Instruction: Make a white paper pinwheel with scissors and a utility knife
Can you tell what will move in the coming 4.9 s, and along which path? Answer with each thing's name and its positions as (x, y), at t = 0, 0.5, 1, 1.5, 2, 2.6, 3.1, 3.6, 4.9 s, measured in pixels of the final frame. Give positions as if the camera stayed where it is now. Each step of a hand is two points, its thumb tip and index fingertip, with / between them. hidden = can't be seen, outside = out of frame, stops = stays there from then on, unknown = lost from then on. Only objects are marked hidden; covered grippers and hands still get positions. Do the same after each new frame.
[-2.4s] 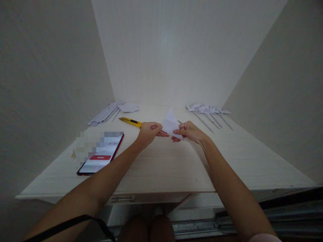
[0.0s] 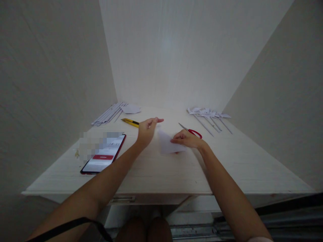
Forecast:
folded white paper triangle: (167, 144) (172, 143) (171, 137) (167, 144) (170, 143) (190, 128) (178, 136) (175, 135) (165, 126)
left hand: (158, 120)/(163, 122) (167, 136)/(166, 140) (166, 134)/(166, 137) (169, 134)/(169, 138) (170, 136)/(168, 142) (165, 131)/(164, 137) (172, 137)/(168, 143) (172, 139)/(168, 145) (168, 132)/(169, 133)
right hand: (171, 143)/(174, 150) (178, 134)/(181, 140) (174, 127)/(175, 132) (171, 128)/(168, 132) (175, 125)/(172, 129) (201, 116)/(199, 119) (182, 121)/(180, 125) (172, 135)/(171, 138) (190, 137)/(190, 136)

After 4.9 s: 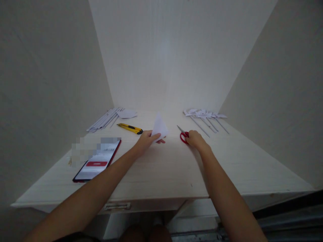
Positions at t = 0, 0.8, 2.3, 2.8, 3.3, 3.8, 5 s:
folded white paper triangle: (159, 128) (148, 119) (149, 120) (148, 119) (148, 119) (148, 120) (147, 123)
red-handled scissors: (184, 135) (172, 130) (164, 136) stops
left hand: (162, 134)/(163, 136) (155, 122)/(153, 127) (155, 124)/(154, 127) stops
right hand: (186, 138)/(186, 137) (170, 137)/(164, 135) (166, 137)/(161, 142) (164, 137)/(163, 143) (164, 140)/(165, 143) (164, 140)/(168, 143) (164, 138)/(168, 145)

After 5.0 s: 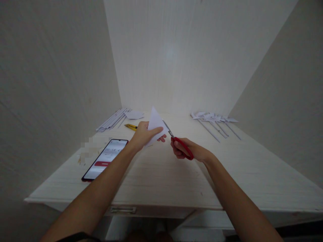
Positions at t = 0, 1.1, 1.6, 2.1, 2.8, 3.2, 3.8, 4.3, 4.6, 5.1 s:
folded white paper triangle: (156, 125) (155, 125) (155, 125) (155, 125) (156, 126) (155, 125) (157, 128) (160, 127) (162, 128) (163, 130)
red-handled scissors: (177, 141) (176, 140) (175, 140) (176, 140) (176, 143) (179, 142) (185, 136) (179, 144) stops
left hand: (165, 129)/(164, 132) (164, 129)/(163, 131) (164, 129)/(163, 131) (164, 129)/(163, 131) (164, 130)/(163, 132) (164, 130)/(162, 132) (165, 130)/(165, 132) (167, 134)/(164, 130) (168, 134)/(162, 120) (169, 136)/(166, 127)
right hand: (174, 142)/(177, 149) (173, 141)/(178, 150) (172, 142)/(177, 150) (171, 142)/(177, 151) (174, 151)/(175, 151) (180, 148)/(174, 150) (178, 139)/(176, 138) (180, 141)/(171, 151) (180, 137)/(172, 150) (179, 137)/(172, 150)

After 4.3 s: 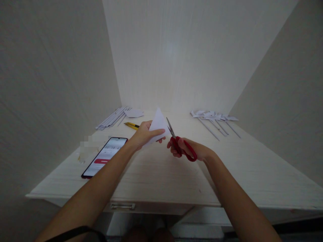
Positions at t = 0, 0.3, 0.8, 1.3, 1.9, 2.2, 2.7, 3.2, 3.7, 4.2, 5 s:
left hand: (166, 131)/(163, 128) (166, 132)/(161, 118) (168, 134)/(165, 125) (168, 135)/(165, 126) stops
right hand: (179, 138)/(170, 149) (179, 134)/(171, 147) (178, 135)/(171, 148) (178, 136)/(172, 149) (178, 135)/(174, 149) (177, 136)/(175, 149) (175, 136)/(177, 149) (174, 137)/(177, 149) stops

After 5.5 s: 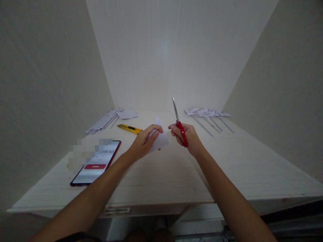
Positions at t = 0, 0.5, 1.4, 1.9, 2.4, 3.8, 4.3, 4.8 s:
folded white paper triangle: (159, 136) (160, 141) (156, 136) (154, 132) stops
red-handled scissors: (180, 125) (174, 131) (171, 132) (170, 138) (174, 137) (169, 140) stops
left hand: (159, 133)/(161, 133) (161, 131)/(161, 130) (155, 130)/(155, 114) (156, 130)/(151, 108) (154, 129)/(150, 106) (151, 125)/(155, 121) (156, 129)/(154, 123) (156, 129)/(154, 123)
right hand: (171, 125)/(170, 130) (164, 134)/(169, 136) (165, 134)/(169, 140) (166, 142)/(164, 147) (166, 139)/(174, 142) (166, 135)/(162, 149) (166, 136)/(162, 148) (167, 138)/(163, 150)

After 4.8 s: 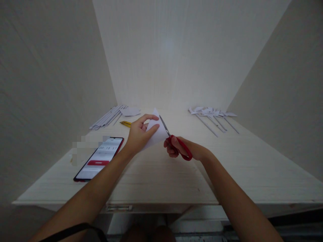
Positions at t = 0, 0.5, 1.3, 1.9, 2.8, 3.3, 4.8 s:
red-handled scissors: (173, 139) (172, 139) (172, 139) (172, 139) (172, 139) (172, 138) (180, 130)
left hand: (160, 126)/(158, 120) (160, 126)/(159, 121) (159, 127)/(158, 121) (159, 126)/(158, 121) (158, 127)/(158, 121) (158, 126)/(158, 121) (155, 123)/(153, 117)
right hand: (171, 137)/(167, 149) (170, 136)/(169, 148) (169, 135)/(172, 149) (169, 136)/(172, 149) (168, 137)/(171, 150) (168, 137)/(172, 151) (172, 130)/(178, 136)

